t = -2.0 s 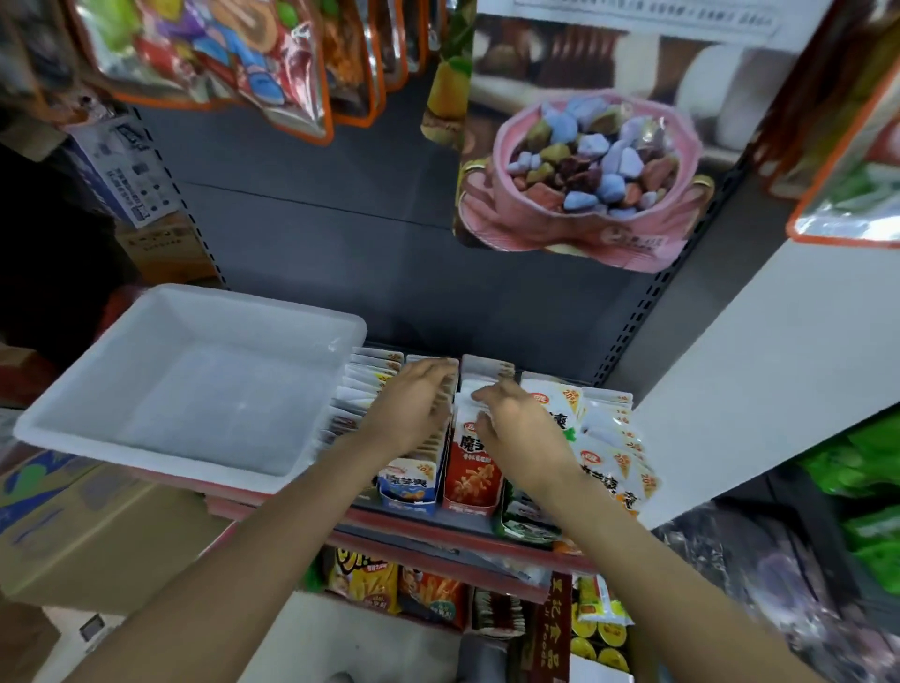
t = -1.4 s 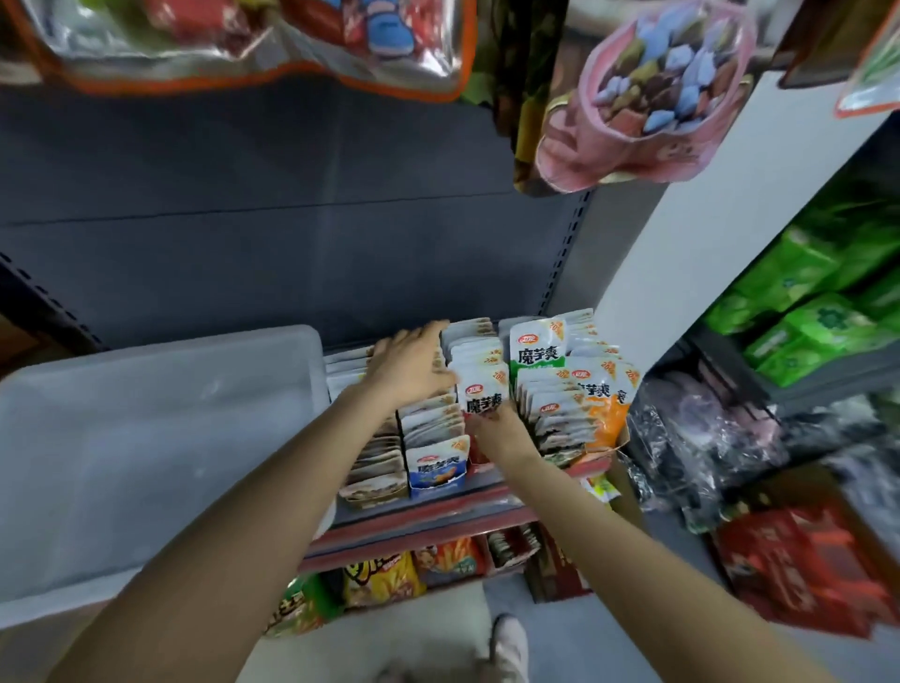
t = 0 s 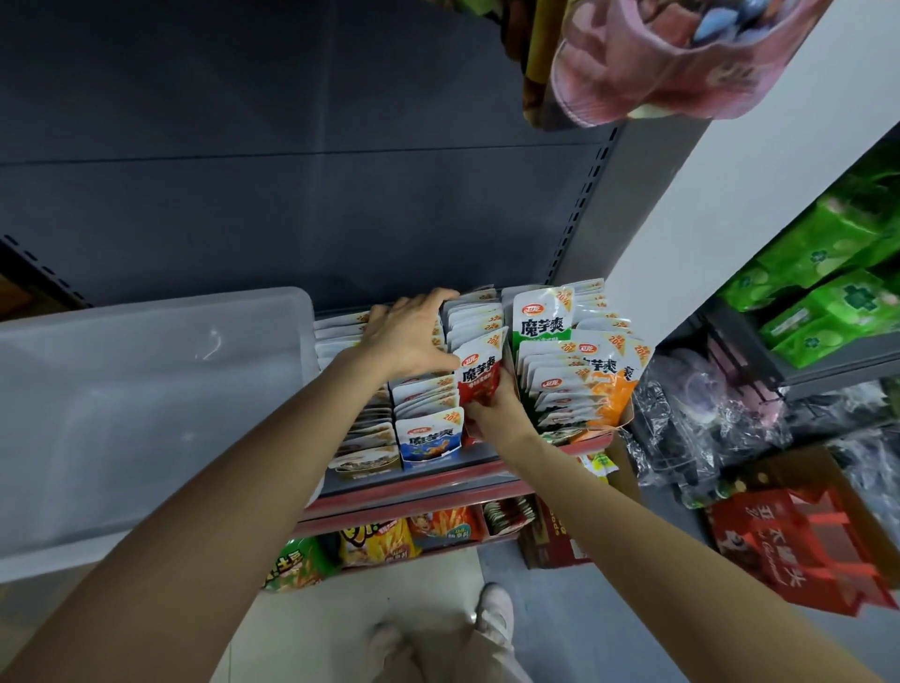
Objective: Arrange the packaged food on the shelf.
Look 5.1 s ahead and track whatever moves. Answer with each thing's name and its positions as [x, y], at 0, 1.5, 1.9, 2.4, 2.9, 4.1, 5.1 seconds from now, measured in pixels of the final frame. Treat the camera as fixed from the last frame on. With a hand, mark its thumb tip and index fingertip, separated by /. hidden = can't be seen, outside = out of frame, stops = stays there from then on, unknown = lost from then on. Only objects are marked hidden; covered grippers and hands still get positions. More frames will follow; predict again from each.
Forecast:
row of red and white snack packets: [478, 363] [475, 373] [478, 379] [484, 370] [484, 370] [487, 384] [497, 395]
green and white snack packet: [543, 318] [543, 318] [543, 318] [541, 320] [540, 322] hidden [577, 307]
left hand: [458, 358]/[454, 284] [452, 331]/[443, 283] [445, 324]/[432, 279] [447, 341]/[415, 289] [476, 387]/[419, 299] [467, 362]/[462, 296] [471, 346]/[467, 274]
right hand: [460, 409]/[481, 366] [493, 359]/[475, 290] [469, 341]/[466, 281] [461, 355]/[444, 262] [480, 354]/[444, 285] [494, 357]/[464, 285] [518, 339]/[498, 313]

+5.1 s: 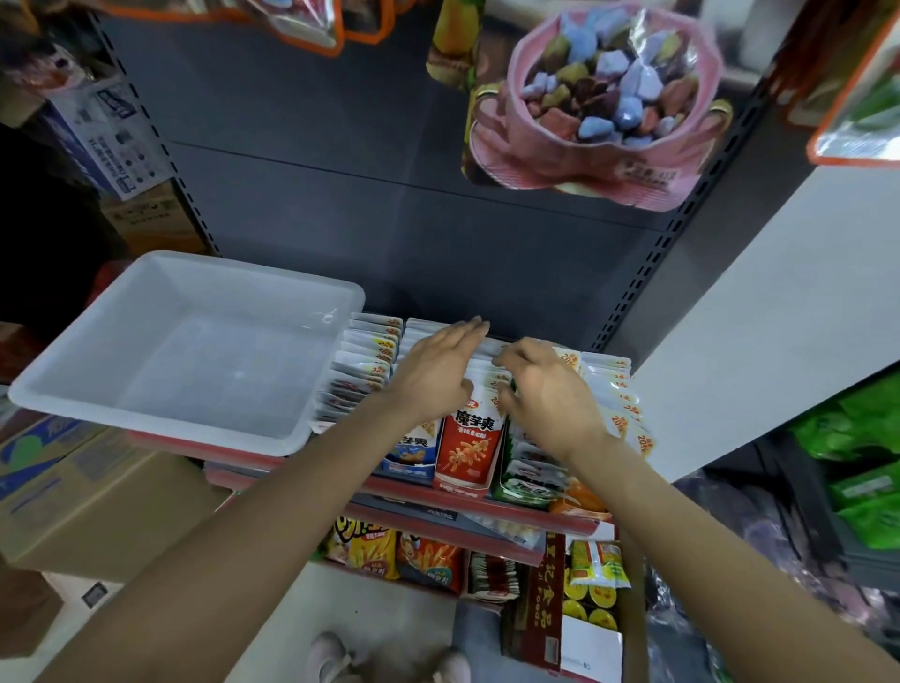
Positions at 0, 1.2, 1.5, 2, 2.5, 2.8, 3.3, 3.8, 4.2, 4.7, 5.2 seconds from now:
row of red and white snack packets: [474, 427] [477, 428] [479, 434] [476, 433] [485, 454] stops
green and white snack packet: [562, 362] [562, 362] [562, 362] [562, 362] [541, 367] [554, 386] [562, 370] [571, 365] [558, 365] [549, 362] [548, 363]
left hand: [467, 374]/[484, 310] [461, 410]/[467, 364] [461, 430]/[463, 384] [460, 398]/[477, 336] [490, 376]/[504, 329] [533, 392]/[547, 332] [542, 400]/[544, 386] [553, 378]/[550, 346] [550, 398]/[548, 373] stops
right hand: [506, 380]/[499, 353] [509, 422]/[510, 411] [506, 402]/[497, 388] [489, 406]/[486, 346] [551, 382]/[554, 331] [572, 379]/[563, 359] [559, 402]/[549, 393] [580, 385]/[558, 377] [581, 349]/[563, 348] [583, 396]/[574, 378] [589, 395]/[582, 378]

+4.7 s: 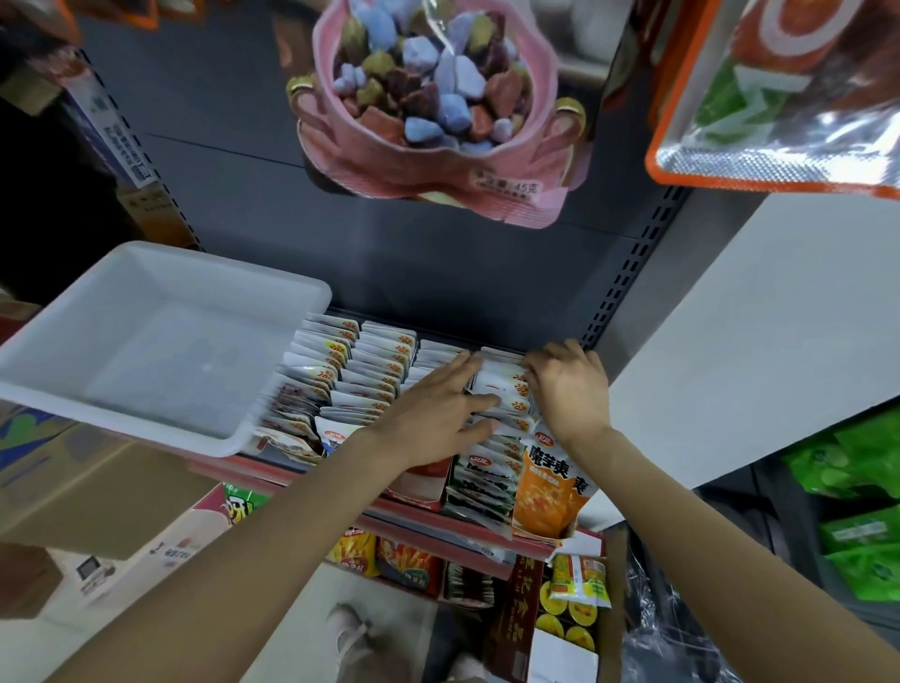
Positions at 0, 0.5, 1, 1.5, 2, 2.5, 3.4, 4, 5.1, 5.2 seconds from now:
green and white snack packet: [502, 376] [499, 377] [501, 381] [497, 380] [499, 381] [503, 387] [499, 391] [498, 392] [506, 407] [503, 404]
left hand: [496, 419]/[504, 389] [494, 420]/[503, 390] [494, 419]/[504, 392] [495, 418]/[504, 393] [495, 419]/[505, 398] [493, 417]/[503, 394] [494, 419]/[503, 396] [494, 419]/[505, 398] [480, 425]/[481, 422] [477, 428]/[483, 417]
right hand: [544, 413]/[533, 394] [550, 413]/[540, 394] [552, 415]/[540, 397] [540, 387]/[526, 369] [526, 399]/[534, 391] [533, 373]/[533, 380] [528, 389]/[533, 396] [534, 414]/[529, 410] [550, 401]/[547, 412] [545, 403]/[540, 416]

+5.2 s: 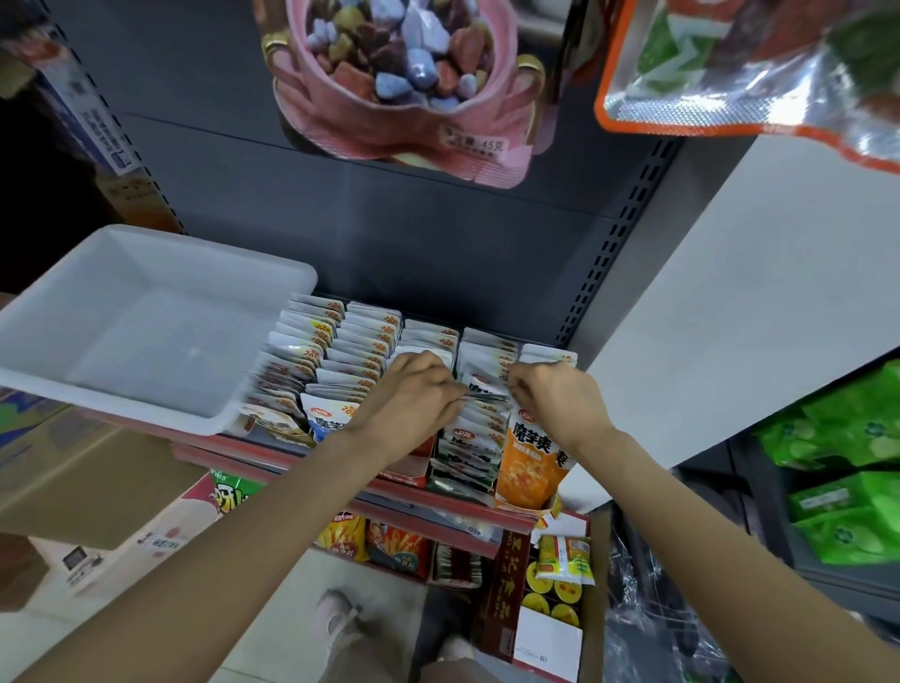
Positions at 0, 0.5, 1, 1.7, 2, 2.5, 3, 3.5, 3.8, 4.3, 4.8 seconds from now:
left hand: [460, 403]/[466, 393] [454, 415]/[465, 404] [458, 408]/[468, 398] [444, 412]/[470, 382] [440, 417]/[465, 378] [443, 412]/[456, 383] [448, 408]/[454, 386] [449, 391]/[454, 364] [444, 397]/[454, 383] [438, 407]/[454, 401] [445, 426]/[475, 410]
right hand: [526, 378]/[521, 391] [494, 392]/[488, 398] [496, 382]/[497, 382] [505, 385]/[502, 383] [501, 373]/[499, 374] [529, 403]/[509, 373] [513, 397]/[504, 400] [518, 393]/[509, 373] [511, 394]/[504, 374] [507, 415]/[502, 424] [497, 404]/[488, 407]

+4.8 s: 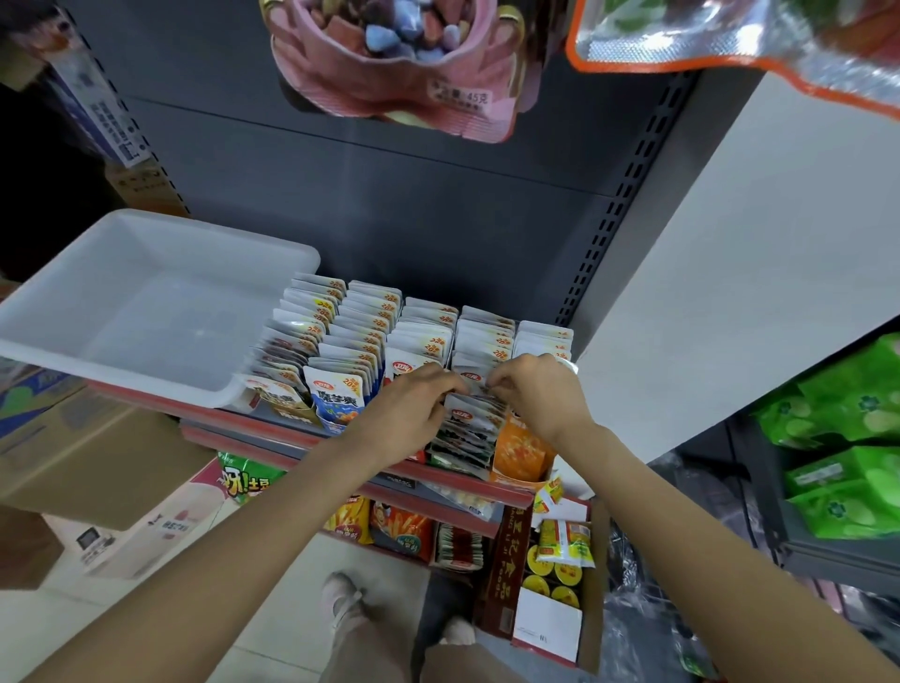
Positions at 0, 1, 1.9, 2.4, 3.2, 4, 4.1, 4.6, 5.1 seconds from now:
left hand: [443, 398]/[473, 382] [455, 404]/[457, 369] [464, 425]/[476, 349] [469, 426]/[485, 346] [499, 409]/[504, 343] [531, 392]/[553, 338] [535, 392]/[554, 346] [552, 403]/[558, 354] [547, 416]/[556, 360]
right hand: [494, 378]/[485, 381] [488, 412]/[497, 394] [511, 367]/[506, 312] [514, 384]/[505, 333] [536, 383]/[553, 340] [555, 398]/[557, 354] [560, 390]/[565, 352] [555, 351]/[560, 354] [554, 360]/[547, 343]

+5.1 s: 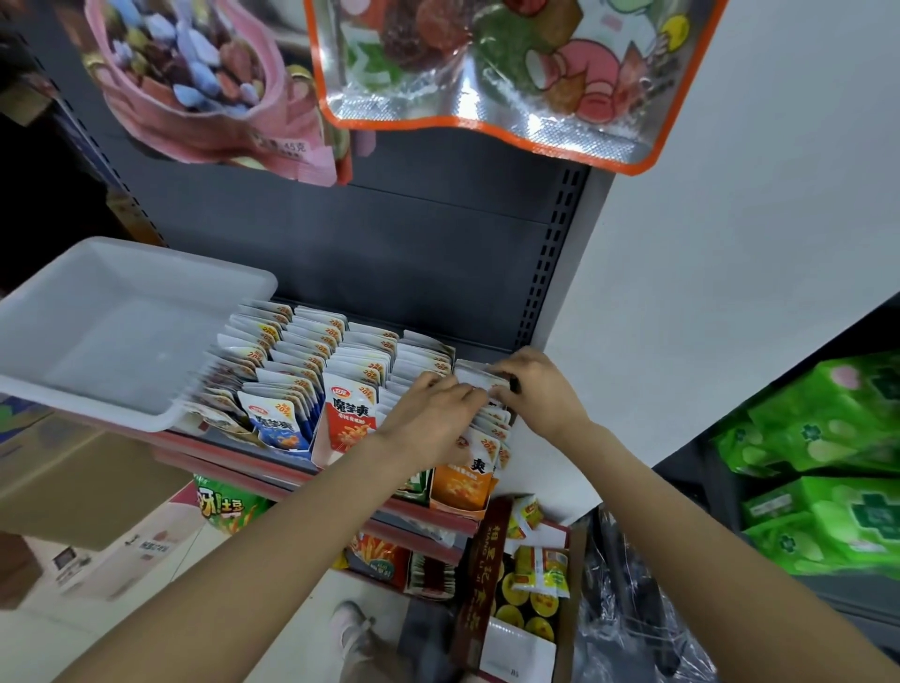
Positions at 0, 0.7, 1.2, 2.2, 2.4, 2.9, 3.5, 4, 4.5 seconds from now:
left hand: [477, 443]/[490, 386] [485, 446]/[496, 393] [476, 435]/[474, 338] [460, 416]/[488, 332] [456, 415]/[489, 336] [466, 408]/[488, 330] [461, 393]/[484, 333] [463, 386]/[480, 333] [432, 368]/[437, 326]
right hand: [491, 385]/[487, 368] [532, 391]/[502, 364] [528, 432]/[525, 369] [465, 430]/[492, 374] [480, 436]/[490, 373] [460, 431]/[494, 367] [469, 426]/[519, 368] [480, 416]/[507, 349] [458, 408]/[475, 339]

